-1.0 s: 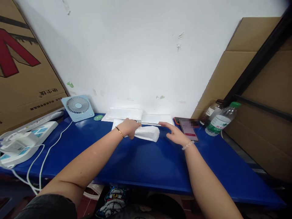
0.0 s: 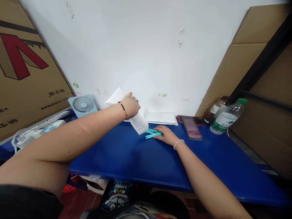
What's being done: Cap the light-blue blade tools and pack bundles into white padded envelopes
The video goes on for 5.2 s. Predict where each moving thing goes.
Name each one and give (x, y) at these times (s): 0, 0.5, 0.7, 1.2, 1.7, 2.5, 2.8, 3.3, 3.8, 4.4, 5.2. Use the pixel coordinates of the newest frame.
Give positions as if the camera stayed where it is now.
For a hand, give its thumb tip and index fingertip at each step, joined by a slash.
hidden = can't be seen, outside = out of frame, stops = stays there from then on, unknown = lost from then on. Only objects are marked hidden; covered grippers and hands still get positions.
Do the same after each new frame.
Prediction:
white padded envelope: (128, 110) (117, 103) (115, 108) (109, 128) stops
bundle of light-blue blade tools: (153, 133) (146, 133) (146, 133) (144, 131) stops
left hand: (133, 120)/(138, 113) (127, 108)/(131, 97) (117, 113)/(124, 103) (131, 130)/(133, 120) (147, 134)/(147, 134) (142, 125)/(142, 126) (147, 128)/(148, 128) (144, 126)/(144, 126) (148, 133)/(146, 134) (146, 129)/(144, 127) (146, 129)/(145, 128)
right hand: (155, 137)/(153, 129) (155, 138)/(153, 129) (155, 138)/(153, 130) (157, 133)/(156, 132) (165, 127)/(166, 128) (164, 129)/(165, 128) (163, 134)/(162, 134) (165, 129)/(166, 129) (157, 133)/(158, 134) (159, 132)/(160, 132) (167, 131)/(168, 132)

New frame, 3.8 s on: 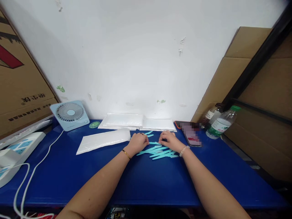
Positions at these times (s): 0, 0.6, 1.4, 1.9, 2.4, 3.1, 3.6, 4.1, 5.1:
left hand: (149, 142)/(147, 144) (147, 138)/(144, 136) (147, 138)/(145, 137) (154, 147)/(152, 149) (148, 139)/(147, 141) (149, 151)/(148, 150) (144, 138)/(144, 139) (156, 147)/(154, 146) (156, 148)/(154, 149)
right hand: (159, 142)/(160, 143) (161, 141)/(162, 141) (169, 139)/(169, 140) (166, 145)/(167, 145) (163, 141)/(162, 141) (159, 149)/(160, 149) (163, 139)/(164, 139) (168, 151)/(169, 149) (165, 149)/(166, 148)

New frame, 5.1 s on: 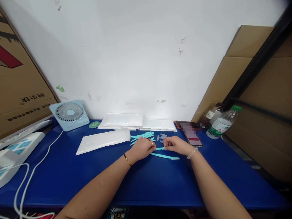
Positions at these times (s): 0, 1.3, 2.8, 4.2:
light-blue blade tool: hidden hidden (151, 136) (153, 163)
left hand: (157, 148)/(154, 149) (152, 143)/(149, 145) (149, 139)/(147, 143) (151, 140)/(149, 141)
right hand: (165, 149)/(166, 148) (166, 145)/(168, 145) (166, 132)/(166, 134) (165, 133)/(165, 130)

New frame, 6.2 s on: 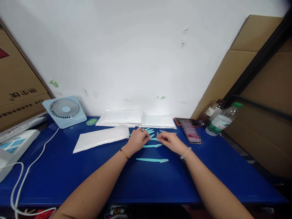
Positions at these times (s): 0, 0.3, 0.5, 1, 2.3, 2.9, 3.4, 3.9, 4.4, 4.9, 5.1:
light-blue blade tool: (152, 139) (151, 151) stops
light-blue blade tool: hidden hidden (149, 138) (150, 135) (151, 134) (151, 136) (154, 141) (153, 143) hidden hidden hidden
small clear plastic cap: hidden hidden hidden (170, 144) (170, 144) (170, 144) (170, 144) (170, 144) (167, 140) (163, 133) (162, 133)
left hand: (150, 138)/(149, 140) (147, 139)/(147, 136) (145, 138)/(144, 139) (146, 134)/(145, 137) (146, 134)/(145, 137) (148, 136)/(147, 138) (149, 140)/(149, 143) (149, 139)/(148, 140) (144, 136)/(143, 138) stops
right hand: (160, 140)/(159, 142) (162, 136)/(157, 134) (160, 137)/(159, 137) (163, 132)/(162, 130) (164, 131)/(163, 128) (159, 136)/(159, 133) (170, 138)/(170, 138) (167, 142)/(166, 140) (168, 141)/(166, 139) (165, 131)/(167, 131) (164, 132)/(166, 132)

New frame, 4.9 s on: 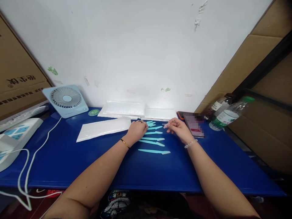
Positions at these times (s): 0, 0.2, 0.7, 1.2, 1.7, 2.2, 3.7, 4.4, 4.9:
right hand: (168, 124)/(170, 125) (166, 125)/(169, 125) (170, 124)/(170, 125) (171, 130)/(171, 130) (168, 125)/(165, 124) (162, 128)/(160, 127) (167, 123)/(166, 124) (169, 123)/(168, 125) (167, 128)/(166, 129)

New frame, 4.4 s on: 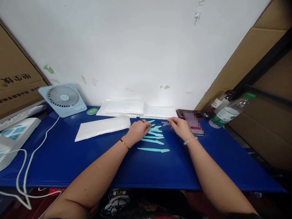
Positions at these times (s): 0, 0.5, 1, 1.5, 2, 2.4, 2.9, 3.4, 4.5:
bundle of light-blue blade tools: (151, 136) (151, 136) (151, 136) (151, 136) (151, 136) (151, 136) (151, 136) (151, 136) (154, 142)
left hand: (149, 128)/(150, 128) (144, 128)/(143, 130) (145, 121)/(146, 125) (149, 124)/(148, 128) (143, 125)/(143, 122) (143, 122)/(143, 125) (145, 123)/(145, 125) (145, 123)/(145, 125) (146, 145)/(148, 139)
right hand: (168, 121)/(167, 123) (166, 126)/(165, 127) (166, 122)/(163, 121) (163, 126)/(158, 126) (166, 125)/(163, 124) (165, 123)/(165, 123) (164, 121)/(163, 123) (165, 121)/(163, 123) (159, 146)/(154, 141)

